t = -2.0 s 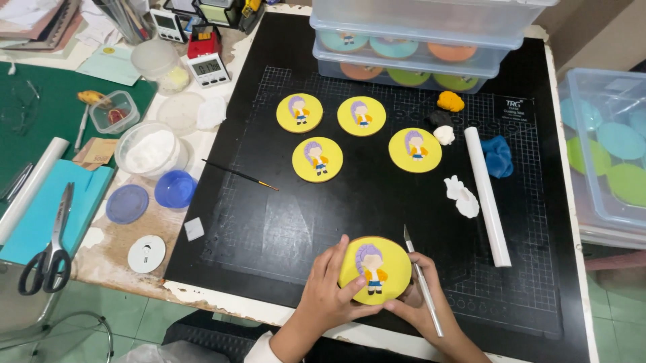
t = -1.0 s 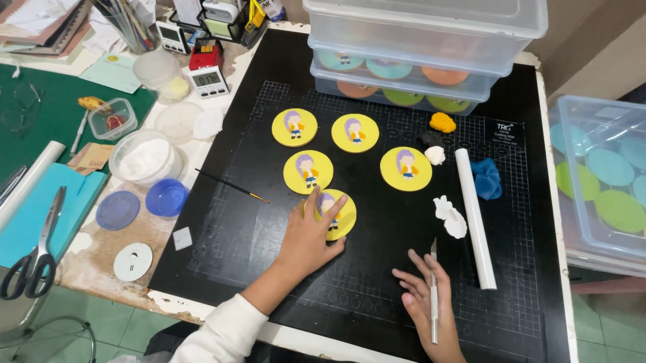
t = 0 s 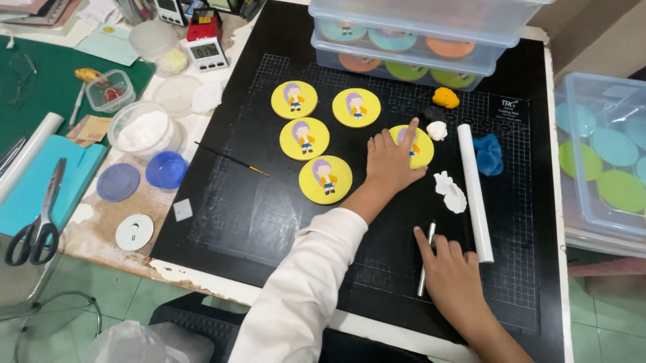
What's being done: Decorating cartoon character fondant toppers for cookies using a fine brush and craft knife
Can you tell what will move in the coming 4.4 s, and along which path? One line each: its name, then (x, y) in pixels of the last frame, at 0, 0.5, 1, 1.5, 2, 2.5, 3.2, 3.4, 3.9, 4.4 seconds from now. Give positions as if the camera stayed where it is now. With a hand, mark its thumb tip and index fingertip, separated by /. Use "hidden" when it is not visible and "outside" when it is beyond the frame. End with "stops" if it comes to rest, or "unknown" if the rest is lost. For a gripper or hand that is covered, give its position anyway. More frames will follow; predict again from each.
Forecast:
yellow cookie with fondant girl: (409, 147) (339, 255) (325, 258) stops
silver craft knife: (427, 254) (414, 240) (357, 205) stops
fine black paintbrush: (232, 159) (232, 159) (232, 159) (229, 163) (216, 138) (393, 296) (388, 307) (388, 307) (394, 306) (375, 264)
left hand: (427, 170)/(415, 120) (355, 283)/(340, 230) (345, 291)/(314, 241) (339, 293)/(307, 254) (321, 287)/(291, 254) (329, 294)/(317, 244) (333, 289)/(319, 246) (333, 290)/(318, 247) (333, 292)/(318, 248) (299, 310)/(302, 290)
right hand: (438, 257)/(418, 230) (436, 241)/(422, 212) (416, 214)/(391, 191) (246, 169)/(247, 161) (235, 151)/(238, 144) (351, 285)/(361, 292) (350, 289)/(358, 294) (351, 290)/(360, 295) (356, 286)/(365, 294) (352, 271)/(367, 233)

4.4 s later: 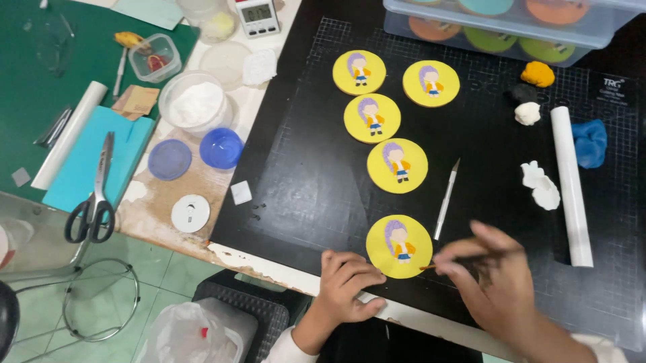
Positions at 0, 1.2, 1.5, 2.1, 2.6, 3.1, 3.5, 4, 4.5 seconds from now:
fine black paintbrush: (482, 259) (293, 151) stops
tiny black fondant shoe: hidden (261, 216) (261, 216) (265, 216) (326, 217) (419, 269) (408, 269) (410, 267) (409, 264)
left hand: (385, 300)/(382, 278) (367, 326)/(373, 308) (367, 325)/(371, 308) (369, 326)/(373, 310) (363, 328)/(370, 311) (368, 324)/(371, 310) (370, 320)/(372, 305) (371, 316)/(374, 302) (373, 314)/(375, 303)
right hand: (441, 262)/(463, 222) (265, 223)/(267, 211) (262, 225)/(269, 212) (268, 220)/(269, 218) (327, 222)/(328, 216) (421, 279)/(420, 265) (413, 281)/(412, 265) (416, 282)/(417, 265) (412, 273)/(416, 263)

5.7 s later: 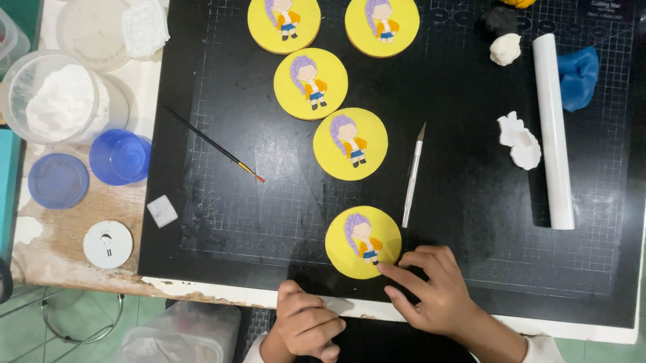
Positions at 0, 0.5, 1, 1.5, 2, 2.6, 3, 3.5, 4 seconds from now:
tiny black fondant shoe: hidden hidden (181, 243) (181, 243) (183, 249) (224, 266) (363, 279) (368, 282) (360, 275)
left hand: (337, 351)/(342, 324) (337, 350)/(342, 325) (228, 275)/(221, 262) (186, 251)/(177, 243) (186, 255)/(180, 253) (229, 272)/(222, 269) (360, 288)/(357, 283) (365, 292)/(364, 284) (357, 288)/(356, 278)
right hand: (387, 287)/(383, 266) (384, 288)/(382, 268) (400, 279)/(396, 253) (402, 280)/(395, 260) (400, 285)/(395, 268) (401, 290)/(397, 273) stops

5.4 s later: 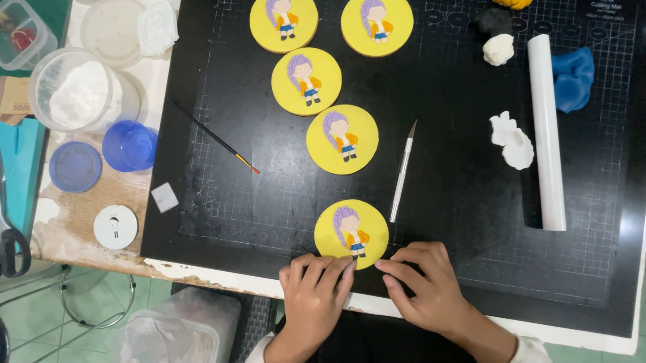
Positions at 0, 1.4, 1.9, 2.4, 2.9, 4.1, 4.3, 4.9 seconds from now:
silver craft knife: (404, 172) (404, 172) (415, 177) (434, 318) (405, 325) (394, 321) stops
left hand: (352, 267)/(346, 259) (353, 280)/(330, 234) (366, 274)/(341, 228) (311, 270)/(322, 260) (340, 287)/(351, 270) (355, 277)/(358, 265) stops
right hand: (387, 275)/(380, 265) (442, 213)/(408, 191) (423, 186)/(408, 187) (422, 312)/(417, 301) (383, 306)/(394, 306) (372, 300)/(384, 304) stops

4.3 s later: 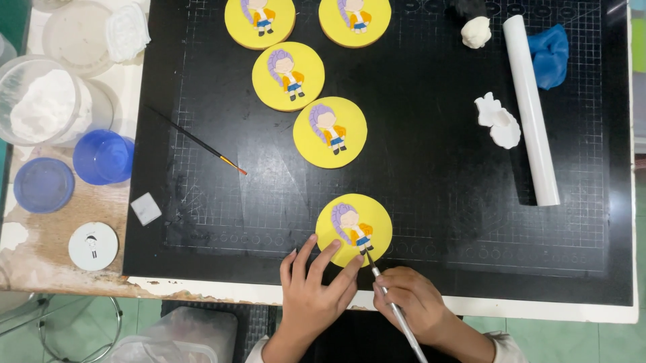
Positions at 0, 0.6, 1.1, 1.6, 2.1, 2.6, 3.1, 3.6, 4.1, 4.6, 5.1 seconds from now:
silver craft knife: (398, 313) (396, 313) (398, 314) (433, 332) (425, 312) (415, 301) (415, 298) (414, 298) (418, 298) (434, 309) (450, 310)
left hand: (354, 271)/(356, 257) (352, 271)/(358, 258) (351, 272)/(355, 260) (374, 314)/(365, 310) (334, 301)/(316, 304) (325, 288)/(336, 279) (325, 287)/(338, 279) (325, 285)/(339, 279) (319, 282)/(339, 278) (354, 298)/(345, 279) (360, 308)/(343, 311)
right hand: (373, 295)/(385, 296) (372, 293)/(383, 296) (374, 300)/(386, 298) (401, 334)/(410, 336) (393, 301)/(401, 302) (387, 295)/(397, 303) (386, 293)/(394, 299) (389, 295)/(396, 298) (391, 293)/(397, 295) (399, 306)/(409, 310) (415, 311)/(426, 314)

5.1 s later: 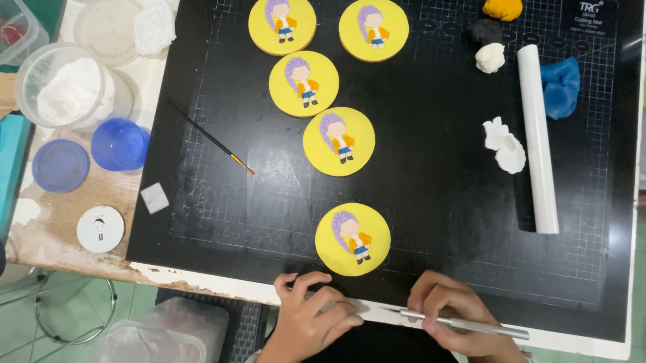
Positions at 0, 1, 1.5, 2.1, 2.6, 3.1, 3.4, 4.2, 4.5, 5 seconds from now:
yellow cookie with fondant girl: (353, 239) (366, 239) stops
silver craft knife: (454, 323) (424, 326) (409, 318) (407, 318) (407, 318) (407, 318) (438, 325) (419, 293) (408, 289) (414, 291)
left hand: (363, 313)/(347, 313) (376, 279)/(343, 236) (377, 280)/(344, 242) (377, 280)/(343, 243) (377, 281)/(343, 243) (377, 280)/(343, 244) (378, 286)/(339, 240) (319, 286)/(326, 286) stops
right hand: (419, 320)/(430, 325) (396, 311)/(408, 309) (387, 306)/(394, 293) (386, 301)/(396, 305) (386, 302)/(395, 303) (386, 304)/(395, 303) (405, 312)/(416, 309) (399, 314)/(410, 305) (386, 311)/(405, 300) (393, 302)/(405, 299)

